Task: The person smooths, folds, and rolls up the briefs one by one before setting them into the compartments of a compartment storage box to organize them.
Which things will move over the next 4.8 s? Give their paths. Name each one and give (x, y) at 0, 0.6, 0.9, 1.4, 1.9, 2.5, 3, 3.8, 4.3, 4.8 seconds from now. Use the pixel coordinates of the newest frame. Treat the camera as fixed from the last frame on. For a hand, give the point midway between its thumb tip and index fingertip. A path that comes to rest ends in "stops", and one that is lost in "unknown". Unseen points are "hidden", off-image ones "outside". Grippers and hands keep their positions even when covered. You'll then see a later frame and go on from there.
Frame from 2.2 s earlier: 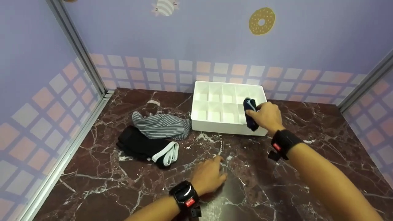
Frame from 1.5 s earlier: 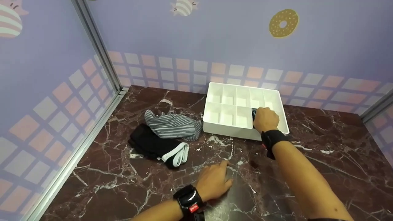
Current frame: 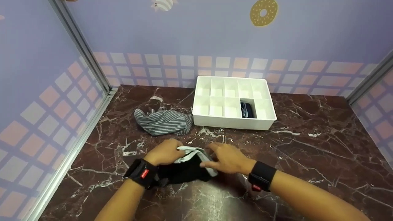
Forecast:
black briefs with white trim: (186, 167) (206, 163) (215, 162) (215, 164) (215, 171) (225, 168) (227, 166) (224, 165) (223, 165) (230, 167)
left hand: (181, 151) (190, 140) (198, 143) (199, 151) (203, 158) (209, 179) (188, 163) (202, 152) (202, 157) (197, 166)
right hand: (204, 154) (227, 150) (239, 148) (228, 144) (201, 148) (210, 148) (247, 148) (246, 146) (241, 164) (251, 166)

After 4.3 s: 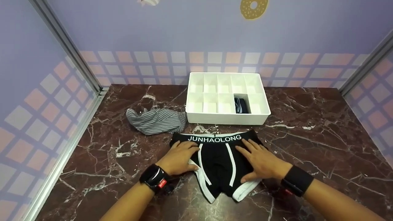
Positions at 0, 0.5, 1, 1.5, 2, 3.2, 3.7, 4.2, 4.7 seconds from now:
black briefs with white trim: (218, 163) (225, 164) (226, 165) (227, 164) (226, 162) (222, 164) (228, 163) (249, 162) (251, 142)
left hand: (197, 155) (192, 164) (183, 170) (206, 159) (200, 158) (171, 166) (178, 167) (232, 159) (277, 160)
right hand: (236, 160) (247, 161) (248, 161) (245, 156) (254, 153) (184, 133) (202, 126) (234, 121) (263, 118)

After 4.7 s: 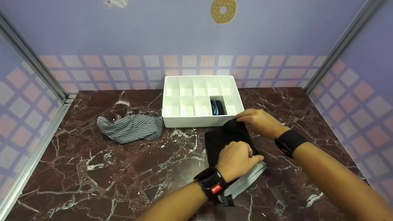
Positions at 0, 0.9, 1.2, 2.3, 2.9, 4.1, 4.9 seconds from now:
black briefs with white trim: (228, 142) (235, 158) (234, 163) (226, 168) (214, 166) (206, 164) (205, 166)
left hand: (254, 158) (228, 183) (225, 190) (198, 184) (187, 164) (195, 180) (180, 188)
right hand: (238, 119) (233, 132) (220, 140) (218, 142) (222, 145) (220, 160) (225, 187)

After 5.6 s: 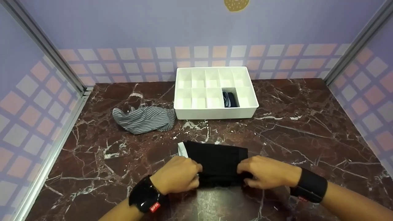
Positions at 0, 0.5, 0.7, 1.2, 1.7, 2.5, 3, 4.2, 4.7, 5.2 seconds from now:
black briefs with white trim: (216, 163) (217, 159) (217, 157) (215, 156) (212, 156) (213, 151) (218, 152) (216, 144) stops
left hand: (192, 175) (193, 149) (191, 144) (192, 141) (198, 146) (196, 158) (205, 175) (206, 165) (205, 164) (207, 158)
right hand: (240, 175) (237, 152) (235, 145) (231, 141) (225, 154) (229, 139) (222, 135) (220, 173) (219, 165) (219, 157)

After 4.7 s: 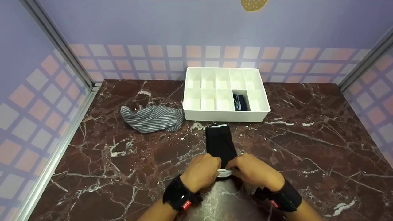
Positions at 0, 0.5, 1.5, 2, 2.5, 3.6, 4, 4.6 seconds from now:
black briefs with white trim: (221, 149) (222, 149) (222, 149) (223, 148) (225, 153) (224, 152) (223, 156) (225, 158)
left hand: (213, 168) (216, 162) (214, 161) (218, 159) (220, 162) (217, 163) stops
right hand: (227, 170) (228, 161) (228, 165) (228, 160) (232, 161) (232, 162) (231, 163) (231, 160)

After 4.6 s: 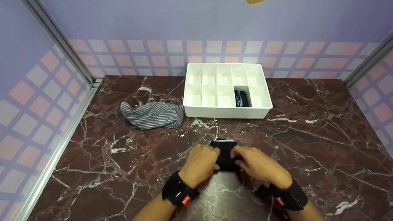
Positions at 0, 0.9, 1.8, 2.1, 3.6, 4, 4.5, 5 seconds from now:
black briefs with white trim: (225, 155) (225, 154) (225, 158) (230, 160) (237, 109) (229, 94) (222, 96) (221, 98)
left hand: (215, 160) (216, 156) (216, 152) (221, 154) (222, 147) (222, 149) (219, 146) (209, 138)
right hand: (231, 157) (230, 156) (227, 152) (230, 151) (234, 101) (226, 85) (221, 88) (221, 92)

